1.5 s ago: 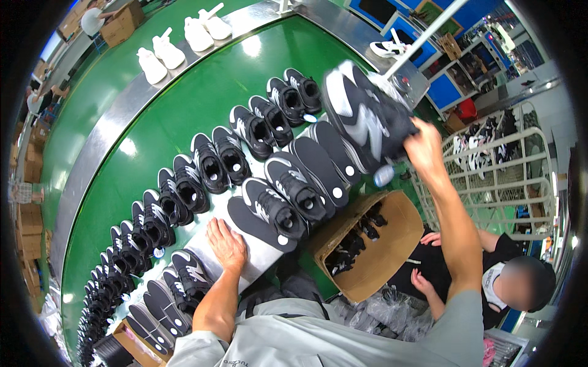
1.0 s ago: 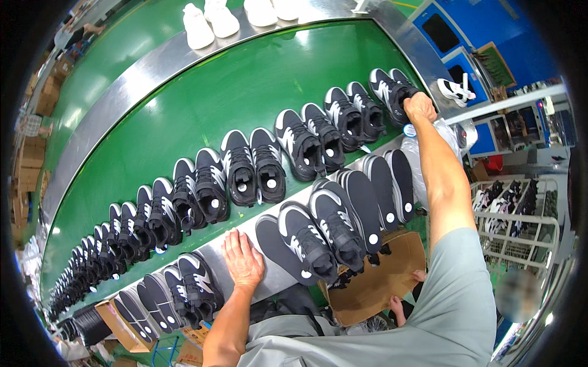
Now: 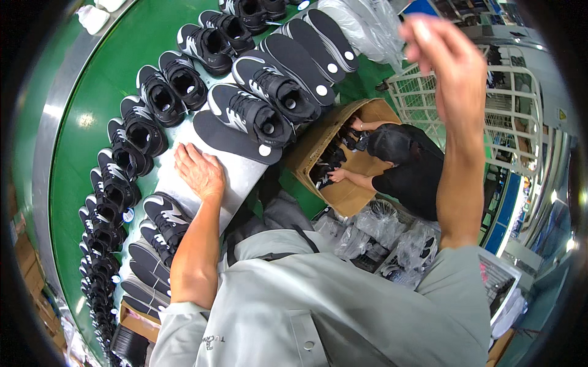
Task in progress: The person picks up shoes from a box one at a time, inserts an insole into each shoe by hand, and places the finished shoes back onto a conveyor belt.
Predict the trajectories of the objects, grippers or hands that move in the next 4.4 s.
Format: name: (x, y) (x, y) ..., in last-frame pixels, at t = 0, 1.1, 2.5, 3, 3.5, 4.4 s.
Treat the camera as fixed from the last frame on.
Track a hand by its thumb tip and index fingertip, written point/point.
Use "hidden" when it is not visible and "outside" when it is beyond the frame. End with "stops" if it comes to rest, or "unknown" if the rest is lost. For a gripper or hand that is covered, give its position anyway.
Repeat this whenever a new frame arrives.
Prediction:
pair of black and grey sneakers: hidden hidden (363, 179) (363, 179) (372, 161) (370, 155)
left hand: (207, 152)/(190, 141) (206, 142)/(191, 132) (208, 140)/(193, 130) (208, 141)/(193, 130) (208, 143)/(193, 132) (213, 150)/(197, 138)
right hand: (423, 35)/(412, 29) (332, 255)/(332, 251) (332, 243)/(333, 239) (371, 207)/(370, 206) (393, 171)/(393, 160) (388, 159)/(386, 144)

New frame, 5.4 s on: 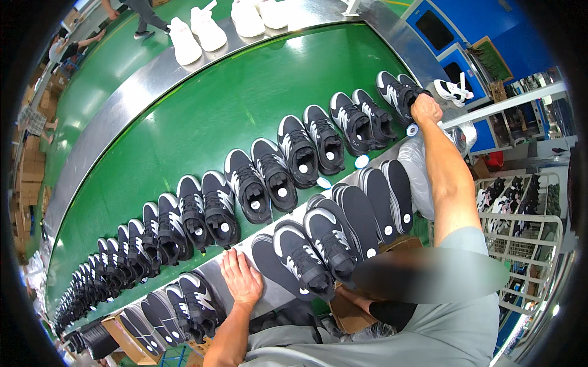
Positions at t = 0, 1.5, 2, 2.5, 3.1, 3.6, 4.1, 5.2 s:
pair of black and grey sneakers: (401, 96) (387, 120) stops
pair of black and grey sneakers: hidden (389, 311) (389, 311) (389, 311) (392, 311) (458, 134) (427, 96) hidden
left hand: (251, 270)/(238, 252) (256, 245)/(246, 231) (258, 245)/(247, 229) (254, 244)/(245, 229) (256, 247)/(246, 232) (265, 244)/(261, 227) (266, 251)/(257, 235) (267, 244)/(259, 227)
right hand: (419, 104)/(421, 104) (303, 352)/(307, 352) (327, 349)/(329, 349) (410, 320)/(415, 311) (412, 315)/(414, 309) (473, 162)/(472, 156) (441, 106)/(446, 106) unknown

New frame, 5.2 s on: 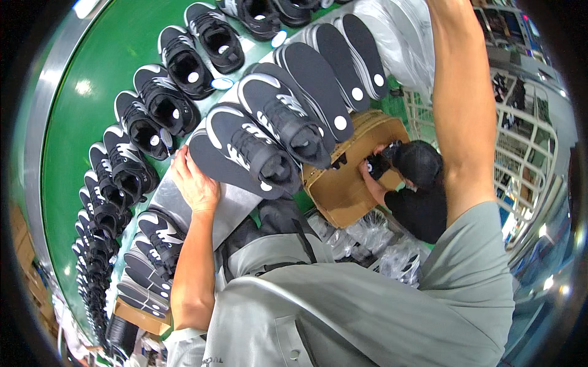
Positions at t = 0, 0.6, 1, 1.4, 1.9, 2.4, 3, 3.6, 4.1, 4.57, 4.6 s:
pair of black and grey sneakers: (381, 161) (381, 161) (381, 161) (382, 178) (340, 200) (220, 178) (204, 181) stops
pair of black and grey sneakers: hidden (343, 170) (343, 170) (343, 170) (343, 170) (343, 170) (343, 170) (343, 170) (343, 170) (343, 170) (374, 163)
left hand: (206, 163)/(188, 147) (201, 149)/(192, 133) (198, 148)/(188, 132) (196, 150)/(187, 133) (200, 147)/(191, 129) (175, 195)/(167, 178) (212, 220)/(220, 199) (197, 198)/(208, 175) (193, 192)/(202, 177) (241, 224)/(249, 206) (243, 226)/(253, 208)

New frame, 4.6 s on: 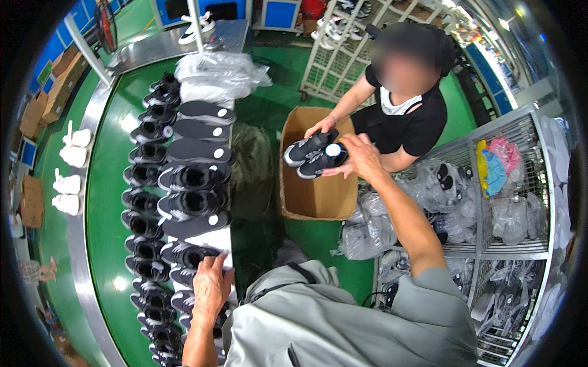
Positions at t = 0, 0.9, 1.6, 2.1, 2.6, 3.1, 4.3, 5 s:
pair of black and grey sneakers: (315, 154) (309, 136) (198, 129) (199, 123) (199, 123) hidden hidden hidden
left hand: (229, 273)/(224, 257) (238, 278)/(232, 266) (229, 294)/(220, 286) (243, 308)/(232, 304) (305, 294)/(306, 294) (280, 282)/(285, 276) (284, 292)/(289, 284) (274, 284)/(282, 276)
right hand: (350, 158)/(344, 142) (333, 129)/(323, 124) (209, 130)/(208, 115) (237, 248)/(234, 242) (234, 240)/(225, 237) (228, 224)/(222, 222) (230, 222)/(222, 220) (230, 226)/(222, 226)

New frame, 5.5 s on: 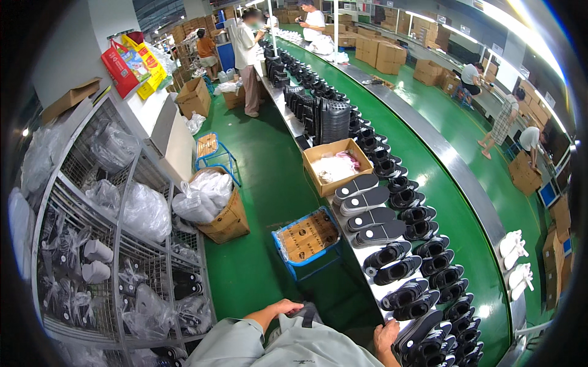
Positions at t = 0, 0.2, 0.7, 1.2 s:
left hand: (303, 305)/(298, 312) (270, 313)/(267, 320) (244, 321)/(242, 322) (228, 312)/(228, 316)
right hand: (381, 327)/(387, 324) (360, 336)/(366, 334) (320, 321)/(322, 322) (295, 303)/(297, 302)

